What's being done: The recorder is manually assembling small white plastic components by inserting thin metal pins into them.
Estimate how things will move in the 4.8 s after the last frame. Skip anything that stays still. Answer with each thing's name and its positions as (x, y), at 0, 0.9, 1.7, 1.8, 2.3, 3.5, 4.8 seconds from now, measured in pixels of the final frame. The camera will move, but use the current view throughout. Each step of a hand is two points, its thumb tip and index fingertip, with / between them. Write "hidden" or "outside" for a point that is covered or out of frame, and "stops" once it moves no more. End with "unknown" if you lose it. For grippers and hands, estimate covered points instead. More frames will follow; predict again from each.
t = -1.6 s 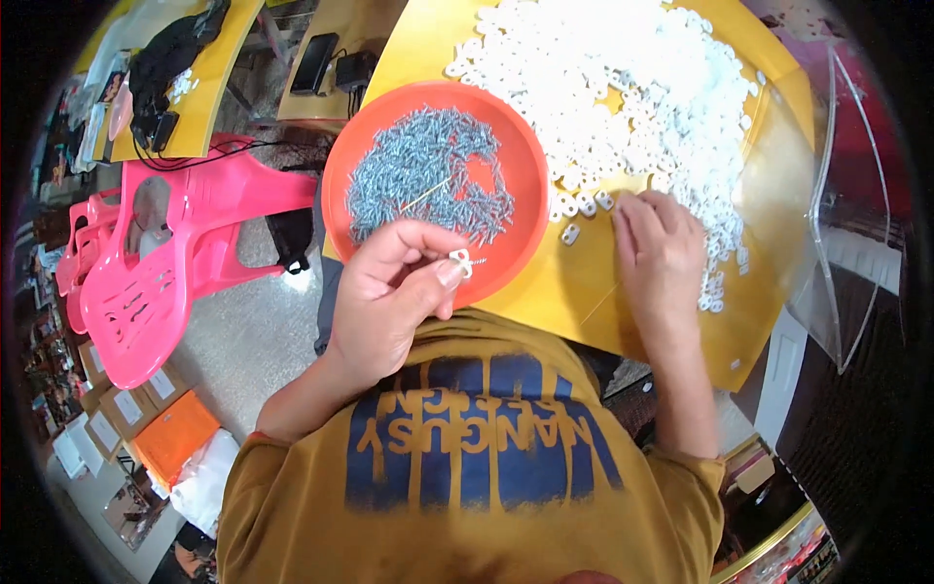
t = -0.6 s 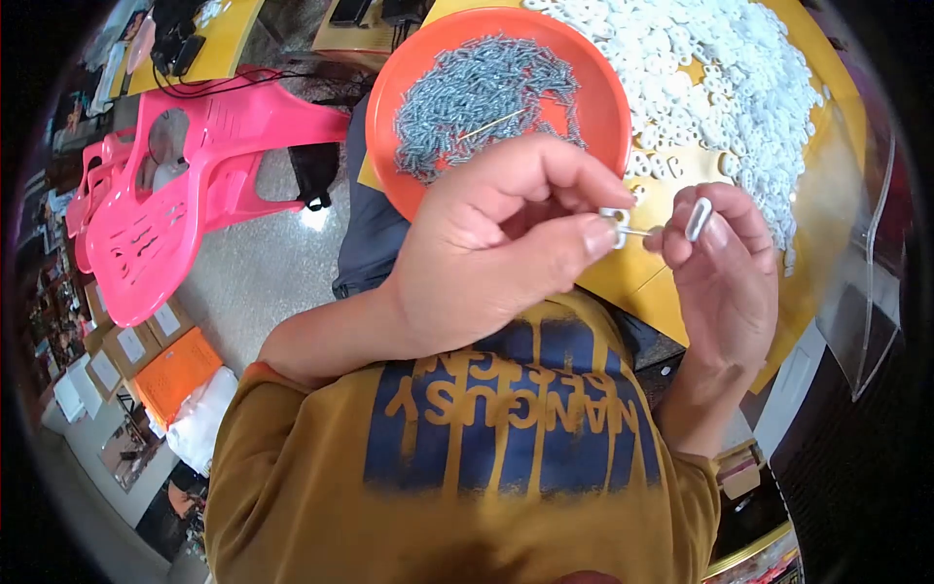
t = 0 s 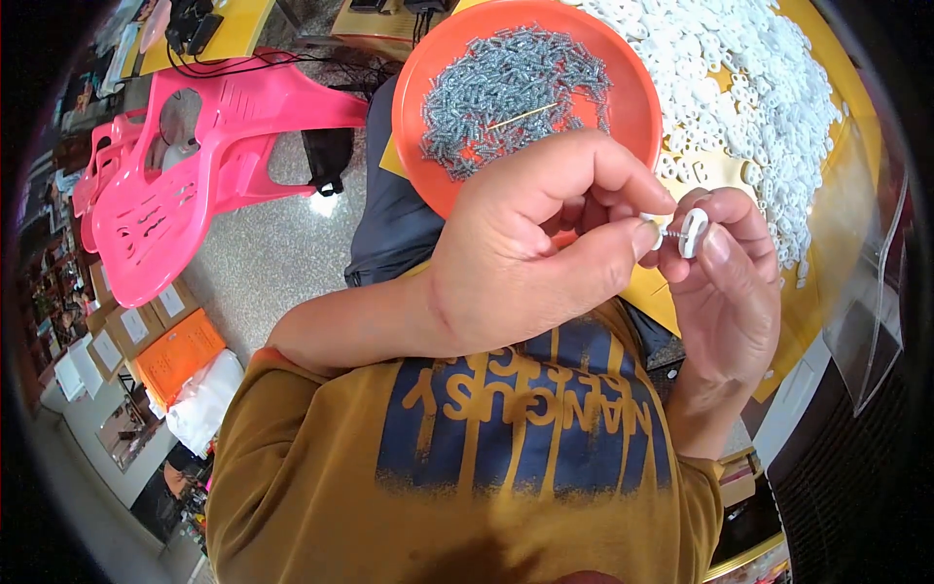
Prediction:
white plastic two-hole insert: (652, 232) (646, 228) (637, 231) (636, 230) (642, 254) stops
white oval plastic housing: (692, 234) (674, 230) (660, 228) (661, 227) (659, 237) (653, 242) (659, 248)
left hand: (639, 242)/(658, 203) (632, 237)/(652, 209) (619, 244)/(649, 188) (615, 243)/(649, 184) (616, 258)/(657, 195) (614, 265)/(644, 205) (623, 266)/(637, 230)
right hand: (720, 231)/(702, 199) (694, 239)/(695, 216) (653, 259)/(676, 193) (651, 261)/(676, 193) (667, 261)/(670, 203) (640, 277)/(663, 211) (667, 276)/(666, 215)

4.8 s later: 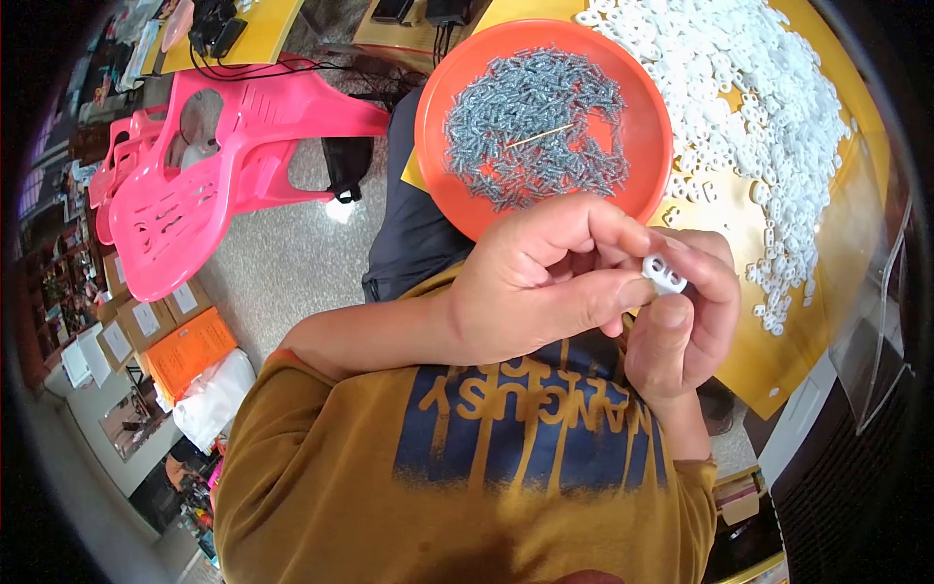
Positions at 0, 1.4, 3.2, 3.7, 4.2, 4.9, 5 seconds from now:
white plastic two-hole insert: hidden (671, 224) hidden (710, 276) (650, 271) (553, 254) (551, 255)
left hand: (631, 290)/(646, 256) (577, 271)/(615, 232) (648, 254)/(665, 233) (703, 269)/(700, 276) (632, 279)/(633, 277) (527, 261)/(532, 250) (526, 260)/(530, 249)
right hand: (672, 301)/(673, 243) (693, 253)/(706, 217) (737, 245)/(750, 231) (716, 296)/(729, 266) (650, 286)/(659, 272) (603, 121)/(608, 113) (604, 121)/(609, 114)

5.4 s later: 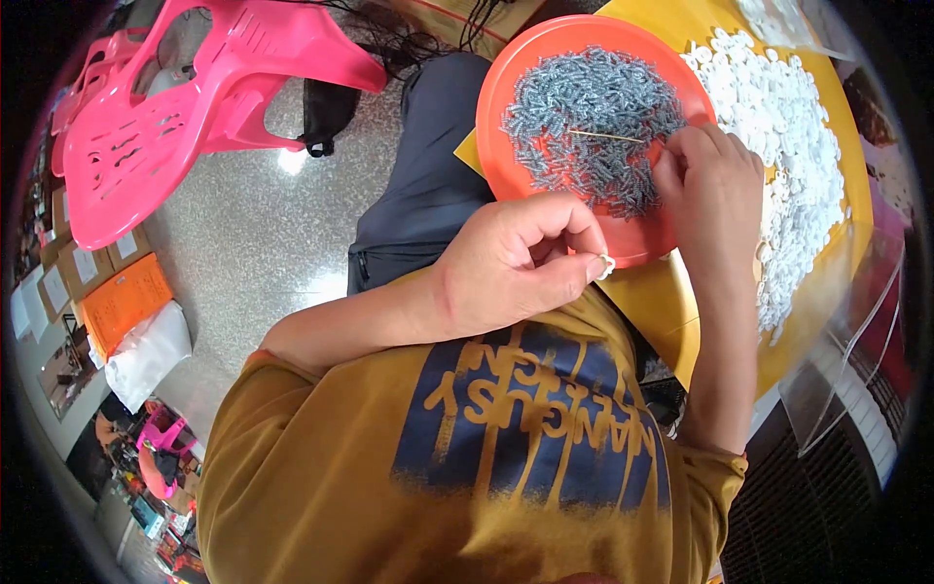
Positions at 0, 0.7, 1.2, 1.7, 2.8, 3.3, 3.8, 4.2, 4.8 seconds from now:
white plastic two-hole insert: (606, 266) (656, 236) (654, 254) (648, 265) (651, 242) (645, 235) (629, 232) (662, 245) (666, 245)
small metal spring pin: hidden (673, 258) (660, 269) (653, 265) (657, 256) (663, 248) (676, 252) (683, 254) (689, 257)
left hand: (594, 272)/(595, 266) (643, 233)/(658, 213) (644, 256)/(659, 239) (632, 273)/(648, 258) (638, 256)/(649, 236) (638, 241)/(649, 225) (629, 240)/(636, 219) (665, 246)/(669, 229) (667, 245)/(676, 231)
right hand: (681, 153)/(685, 152) (678, 266)/(707, 240) (664, 279)/(696, 255) (656, 284)/(681, 268) (671, 262)/(691, 245) (664, 260)/(668, 239) (661, 260)/(651, 253) (730, 275)/(739, 267) (725, 278)/(732, 275)

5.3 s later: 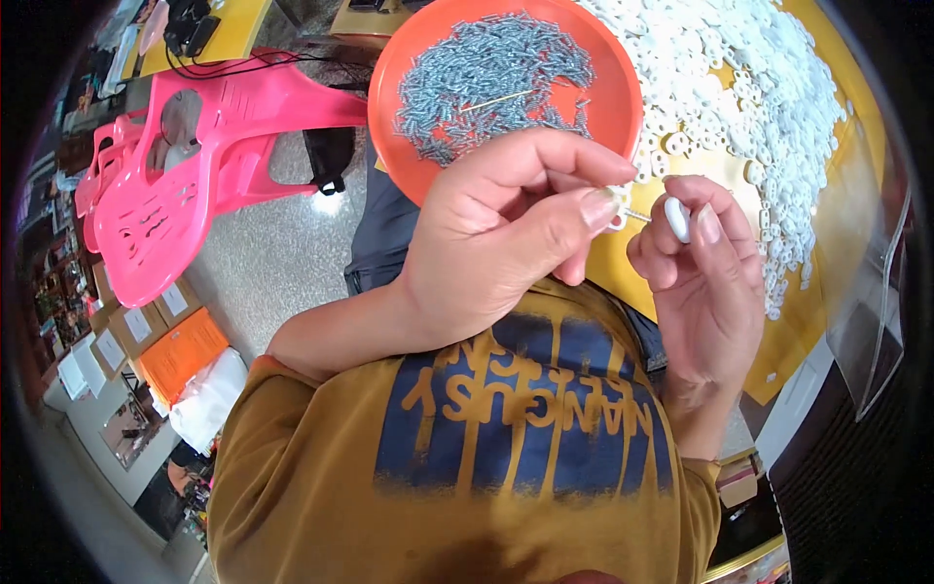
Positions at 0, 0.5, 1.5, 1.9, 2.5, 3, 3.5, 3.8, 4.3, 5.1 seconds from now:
white plastic two-hole insert: (616, 209) (612, 193) (610, 209) (608, 211) (611, 220) (608, 220) (616, 218) (607, 212) (607, 219) (608, 231)
white oval plastic housing: (677, 219) (627, 217) (633, 226) (631, 226) (637, 239) (624, 235) (622, 229) (615, 224) (613, 216) (618, 224)
small metal spring pin: (638, 216) (626, 200) (626, 215) (621, 217) (627, 225) (620, 226) hidden hidden hidden hidden
left hand: (599, 200)/(618, 175) (592, 185)/(613, 159) (594, 201)/(611, 180) (589, 213)/(608, 186) (590, 218)/(609, 190) (586, 222)/(604, 193) (592, 225)/(609, 195) (598, 224)/(608, 192) (589, 219)/(608, 197) (595, 237)/(604, 205)
right hand: (711, 212)/(673, 177) (640, 240)/(647, 194) (646, 241)/(659, 200) (651, 239)/(657, 196) (664, 243)/(655, 202) (656, 241)/(653, 206) (644, 245)/(647, 203) (641, 239)/(649, 191) (646, 233)/(648, 194) (633, 254)/(644, 198)

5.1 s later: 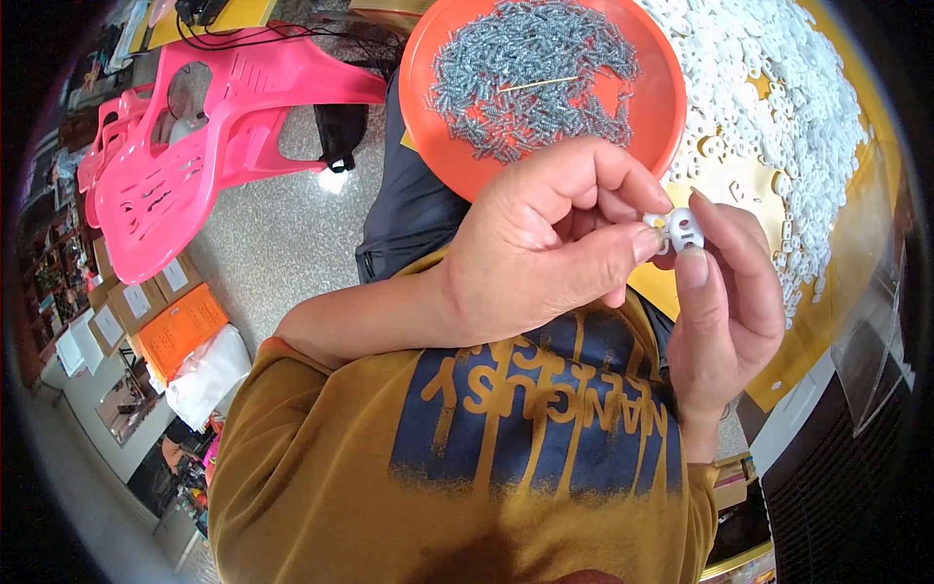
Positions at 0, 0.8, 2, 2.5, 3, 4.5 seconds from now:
white oval plastic housing: (684, 229) (685, 237) (651, 174) (673, 137) (799, 253) (789, 271)
left hand: (646, 237)/(656, 205) (645, 257)/(651, 204) (550, 174)/(576, 149) (555, 181)/(581, 153) (665, 265)/(678, 279) (725, 285)/(722, 276)
right hand: (679, 257)/(694, 202) (675, 270)/(695, 210) (670, 191)/(635, 126) (687, 166)/(694, 124) (809, 269)/(798, 218) (798, 290)/(796, 248)

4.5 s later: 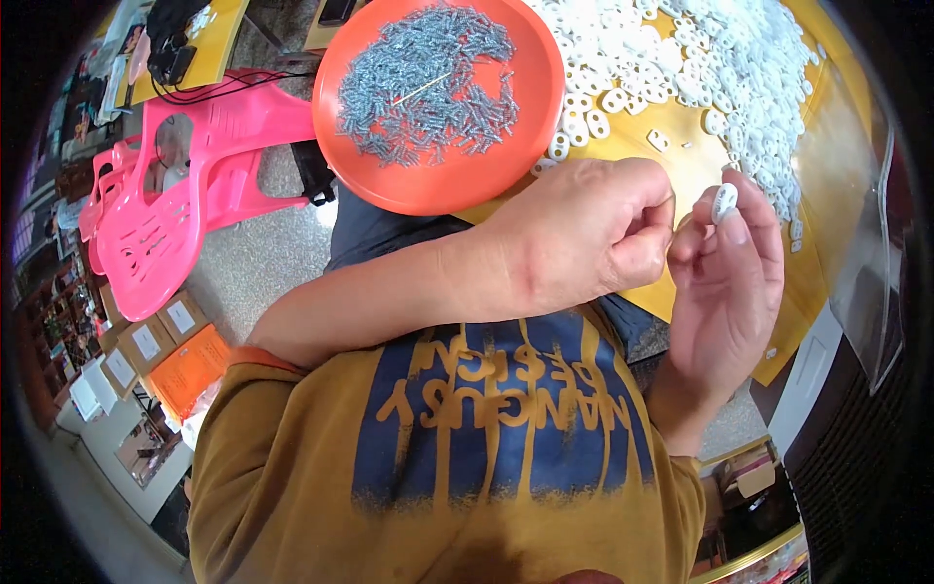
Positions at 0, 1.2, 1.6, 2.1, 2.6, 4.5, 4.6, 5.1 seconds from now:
white oval plastic housing: (724, 203) (703, 236) (711, 246) (701, 239) (684, 233) (609, 241) (608, 235) (552, 226)
wooden toothpick: hidden (656, 259) (656, 230) (629, 218) (620, 220) (548, 226) (543, 232) (483, 212)
left hand: (648, 237)/(642, 228) (636, 262)/(628, 262) (627, 235)/(644, 223) (602, 221)/(594, 229) (594, 221)/(588, 213) (538, 237)/(550, 233) (526, 234)/(536, 228) (472, 226)/(488, 219)
right hand: (738, 221)/(729, 176) (725, 234)/(696, 202) (741, 235)/(700, 201) (737, 219)/(682, 187) (715, 213)/(671, 192) (644, 220)/(598, 196) (631, 208)/(598, 190) (574, 202)/(536, 183)

